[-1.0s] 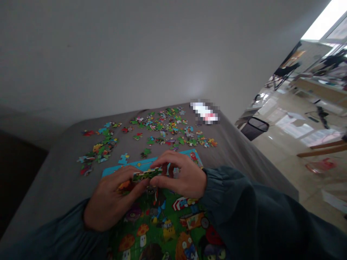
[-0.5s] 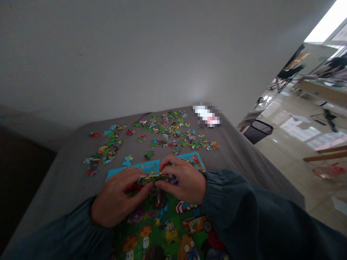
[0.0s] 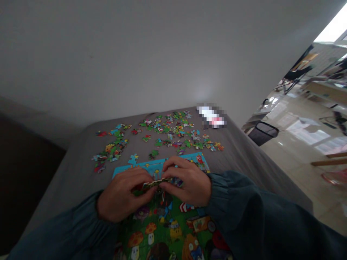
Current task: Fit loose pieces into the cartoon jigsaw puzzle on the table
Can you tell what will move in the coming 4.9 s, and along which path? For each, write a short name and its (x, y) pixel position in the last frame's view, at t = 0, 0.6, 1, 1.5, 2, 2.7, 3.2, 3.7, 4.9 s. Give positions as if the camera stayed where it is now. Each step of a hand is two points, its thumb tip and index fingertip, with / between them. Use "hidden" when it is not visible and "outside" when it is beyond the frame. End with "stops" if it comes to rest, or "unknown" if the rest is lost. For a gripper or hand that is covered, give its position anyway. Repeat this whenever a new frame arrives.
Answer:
joined dark green puzzle pieces: (155, 183) (154, 183) (147, 199) outside outside outside outside (138, 252) (117, 225)
left hand: (155, 184)/(154, 189) (153, 192)/(155, 181) (143, 170)/(144, 170) (144, 169)/(146, 167) (144, 169)/(147, 168) (141, 167)/(146, 165) (130, 160)/(135, 159) (125, 158)/(131, 156) (125, 159)/(130, 158)
right hand: (160, 185)/(161, 182) (161, 183)/(161, 183) (157, 200)/(157, 199) outside outside (145, 252)/(150, 250) outside/(150, 259) (140, 239)/(147, 236) outside/(123, 219)

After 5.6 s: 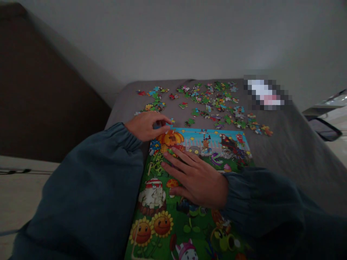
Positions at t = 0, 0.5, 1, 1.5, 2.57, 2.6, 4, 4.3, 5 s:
left hand: (171, 129)/(171, 125) (161, 161)/(173, 129) (164, 149)/(172, 126) (134, 102)/(138, 100) (134, 109)/(137, 108) (135, 109)/(138, 107) (158, 104)/(158, 99) (156, 104)/(158, 103) (190, 92)/(191, 83)
right hand: (167, 196)/(162, 166) (169, 197)/(163, 164) (171, 197)/(162, 170) (194, 155)/(185, 140) (210, 134)/(203, 133) (210, 134)/(202, 133) (209, 134)/(201, 133) (209, 134)/(201, 132) (208, 134)/(200, 130)

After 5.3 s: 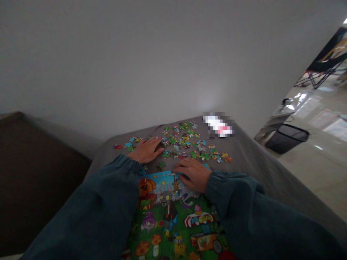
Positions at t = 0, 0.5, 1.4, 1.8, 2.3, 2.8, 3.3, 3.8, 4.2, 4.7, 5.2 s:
small green puzzle piece: hidden hidden (170, 141) (159, 142) (124, 230) (125, 215) hidden hidden hidden hidden hidden
left hand: (164, 148)/(162, 140) (157, 166)/(158, 152) (144, 159)/(147, 150) (133, 153)/(138, 149) (131, 152)/(137, 150) (134, 152)/(138, 150) (136, 155)/(141, 151) (147, 168)/(152, 161) (151, 166)/(154, 159) (151, 149)/(151, 146) (153, 151)/(153, 147)
right hand: (179, 176)/(173, 172) (179, 176)/(172, 173) (165, 144)/(166, 140) (161, 145)/(159, 142) (123, 236)/(121, 234) (121, 244)/(118, 220) (184, 162)/(181, 157) (191, 162)/(185, 156) (186, 162)/(182, 158) (206, 140)/(200, 139) (224, 132)/(218, 131)

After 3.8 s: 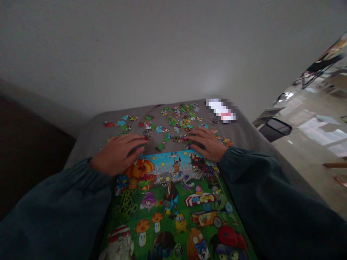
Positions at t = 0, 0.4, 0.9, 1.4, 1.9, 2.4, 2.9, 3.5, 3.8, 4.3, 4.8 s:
pink patterned puzzle piece: hidden hidden (147, 128) (148, 129) (136, 144) (143, 158) (146, 161) (158, 171) (157, 170) (159, 170) (170, 159)
green and white puzzle piece: hidden hidden hidden hidden hidden (194, 118) (182, 137) (168, 169) (171, 171) (173, 169) (181, 160)
left hand: (144, 148)/(148, 142) (147, 146)/(150, 140) (147, 129)/(146, 127) (150, 131)/(148, 128) (139, 148)/(135, 143) (149, 161)/(147, 157) (151, 164)/(152, 159) (162, 176)/(158, 171) (160, 173)/(157, 165) (163, 173)/(161, 167) (174, 160)/(176, 150)
right hand: (191, 145)/(184, 138) (186, 144)/(181, 141) (211, 122)/(203, 120) (228, 116)/(221, 114) (202, 118)/(198, 114) (193, 120)/(191, 116) (182, 141)/(185, 135) (162, 176)/(163, 175) (159, 180)/(166, 174) (163, 177)/(162, 172) (175, 162)/(173, 157)

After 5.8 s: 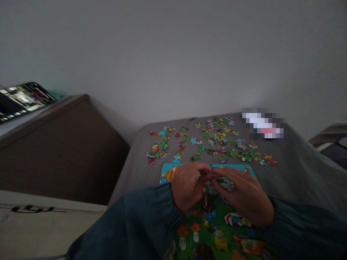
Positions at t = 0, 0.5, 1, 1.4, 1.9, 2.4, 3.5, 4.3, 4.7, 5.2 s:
left hand: (213, 174)/(211, 172) (212, 175)/(209, 179) (217, 179)/(212, 178) (213, 177)/(211, 177) (212, 176)/(211, 175) (212, 176)/(211, 175) (213, 181)/(212, 177) (214, 182)/(215, 180) (214, 183)/(213, 179) (211, 183)/(214, 181)
right hand: (215, 177)/(207, 173) (210, 178)/(210, 180) (213, 177)/(211, 177) (213, 177)/(210, 176) (214, 176)/(211, 173) (215, 178)/(210, 174) (213, 180)/(209, 175) (215, 177)/(211, 175) (215, 177)/(211, 175) (214, 181)/(208, 176)

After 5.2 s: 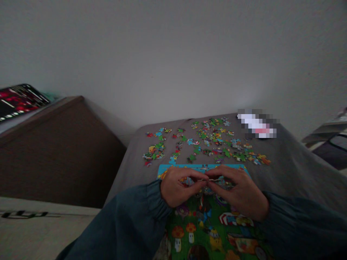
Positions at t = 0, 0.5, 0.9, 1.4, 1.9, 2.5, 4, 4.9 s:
pink patterned puzzle piece: (204, 181) (204, 179) (203, 177) (205, 173) (203, 175) (211, 171) (206, 218) outside
green and white puzzle piece: (213, 181) (213, 181) (215, 179) (217, 175) (215, 177) (222, 174) (211, 215) hidden
green and pink puzzle piece: hidden hidden hidden hidden (159, 139) (186, 168) (198, 215) outside
left hand: (206, 183)/(208, 181) (207, 182)/(209, 181) (165, 146)/(164, 140) (162, 148)/(163, 143) (164, 139)/(163, 137) (195, 171)/(186, 166) (205, 226)/(201, 219) outside
right hand: (209, 181)/(203, 177) (209, 180)/(204, 175) (210, 180)/(205, 174) (210, 177)/(207, 173) (208, 177)/(204, 174) (211, 178)/(206, 168) (209, 228)/(191, 185) (213, 233)/(209, 229)

